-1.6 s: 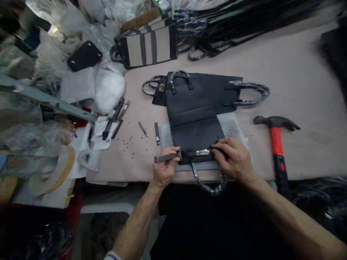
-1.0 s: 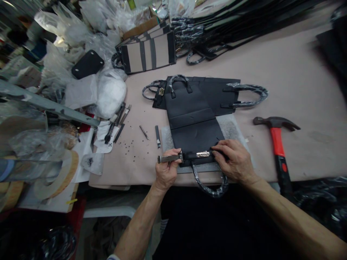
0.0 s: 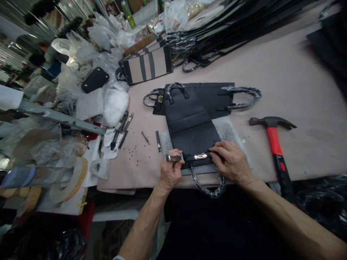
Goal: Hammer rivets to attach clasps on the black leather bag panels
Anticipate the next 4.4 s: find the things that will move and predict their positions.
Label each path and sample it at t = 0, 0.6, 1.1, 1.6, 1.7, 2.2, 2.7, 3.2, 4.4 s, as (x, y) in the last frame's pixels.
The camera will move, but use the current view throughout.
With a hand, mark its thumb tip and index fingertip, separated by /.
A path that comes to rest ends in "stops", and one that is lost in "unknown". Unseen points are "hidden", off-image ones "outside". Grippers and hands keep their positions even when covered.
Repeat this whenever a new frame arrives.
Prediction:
claw hammer with red and black handle: (276, 147) (276, 148) (279, 135) (278, 147) (208, 172) (256, 132) (290, 148) stops
silver metal punch with wide head: (174, 158) (178, 156) (180, 153) (181, 153) (182, 155) (180, 154) (179, 156) (169, 155) (195, 153)
left hand: (182, 160)/(182, 158) (182, 160)/(184, 157) (182, 161)/(184, 160) (183, 160)/(184, 160) (183, 161)/(184, 160) (182, 160)/(184, 157) (183, 160)/(184, 156) (180, 158)/(181, 156) (208, 153)/(205, 149)
right hand: (212, 153)/(210, 152) (262, 148)/(272, 145) (260, 149)/(260, 154) (234, 183)/(239, 187) (220, 182)/(232, 190) (253, 149)/(266, 159) (235, 150)/(235, 136) (213, 156)/(210, 146) (223, 159)/(223, 152)

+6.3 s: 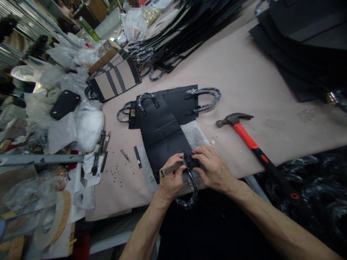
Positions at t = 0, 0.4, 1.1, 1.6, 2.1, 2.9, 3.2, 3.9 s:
claw hammer with red and black handle: (251, 142) (251, 142) (251, 142) (250, 144) (251, 145) (253, 146) (242, 143) (239, 142)
silver metal punch with wide head: (172, 168) (174, 164) (178, 161) (184, 156) (185, 156) (189, 157) (189, 157) (186, 159)
right hand: (197, 166)/(192, 160) (196, 166)/(192, 160) (196, 166)/(192, 161) (251, 151)/(256, 147) unknown

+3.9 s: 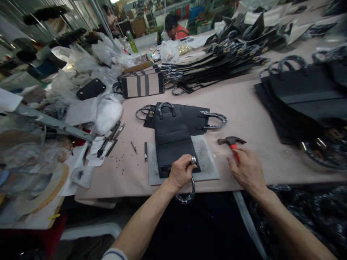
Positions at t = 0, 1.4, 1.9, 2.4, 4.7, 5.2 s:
claw hammer with red and black handle: (239, 157) (315, 157) (247, 157) (246, 164) stops
silver metal punch with wide head: (193, 161) (195, 159) (196, 162) (196, 162) (134, 158) (124, 158)
left hand: (194, 165)/(196, 164) (194, 166)/(195, 167) (195, 166)/(196, 167) (197, 166)/(197, 164) (140, 153)/(139, 150) (147, 154)/(145, 154)
right hand: (228, 158)/(230, 152) (259, 171)/(251, 162) (247, 163)/(250, 170) (197, 171)/(193, 162) (195, 171)/(191, 160) (195, 171)/(191, 160)

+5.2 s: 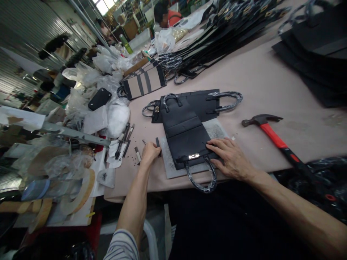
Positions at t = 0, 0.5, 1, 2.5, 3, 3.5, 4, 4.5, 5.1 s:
flat dark steel chisel punch: (158, 145) (155, 149) (165, 148) (165, 148) (165, 148) (165, 148) (156, 153) (152, 156) (161, 152)
left hand: (159, 149)/(157, 150) (160, 152)/(156, 155) (167, 153)/(165, 154) (175, 165)/(184, 166) (174, 165)/(182, 163) (169, 153)/(163, 156) (162, 155)/(160, 158) (156, 154)/(158, 155) (166, 151)/(167, 150)
right hand: (212, 157)/(205, 147) (212, 158)/(205, 148) (212, 158)/(205, 147) (216, 152)/(206, 156) (211, 153)/(206, 157) (206, 154)/(206, 157) stops

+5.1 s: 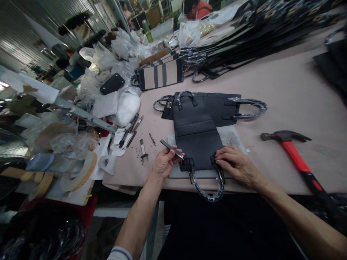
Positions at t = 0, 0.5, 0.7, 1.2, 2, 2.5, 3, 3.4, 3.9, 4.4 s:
claw hammer with red and black handle: (297, 160) (297, 160) (297, 160) (297, 160) (297, 160) (297, 160) (303, 171) (232, 161) (261, 140) (288, 151)
flat dark steel chisel punch: (171, 149) (184, 149) (186, 153) (191, 156) (195, 156) stops
left hand: (176, 150)/(176, 149) (190, 153)/(188, 150) (192, 156)/(191, 154) (197, 160)/(195, 157) (199, 160)/(200, 158) stops
right hand: (218, 160)/(217, 164) (219, 159)/(218, 163) (219, 160)/(218, 163) (219, 159)/(218, 162) (219, 159)/(218, 162) (262, 153)/(262, 146) (284, 161)/(288, 158) (239, 164)/(247, 170) (248, 156)/(254, 164) (279, 152)/(286, 165)

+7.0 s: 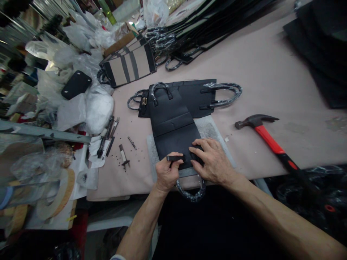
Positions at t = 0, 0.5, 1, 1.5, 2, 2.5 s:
claw hammer with red and black handle: (273, 144) (273, 144) (254, 152) (220, 166) (306, 148) (267, 143)
flat dark steel chisel punch: (175, 158) (178, 156) (180, 154) (181, 155) (181, 152) (181, 156)
right hand: (193, 160)/(189, 150) (222, 153)/(221, 143) unknown

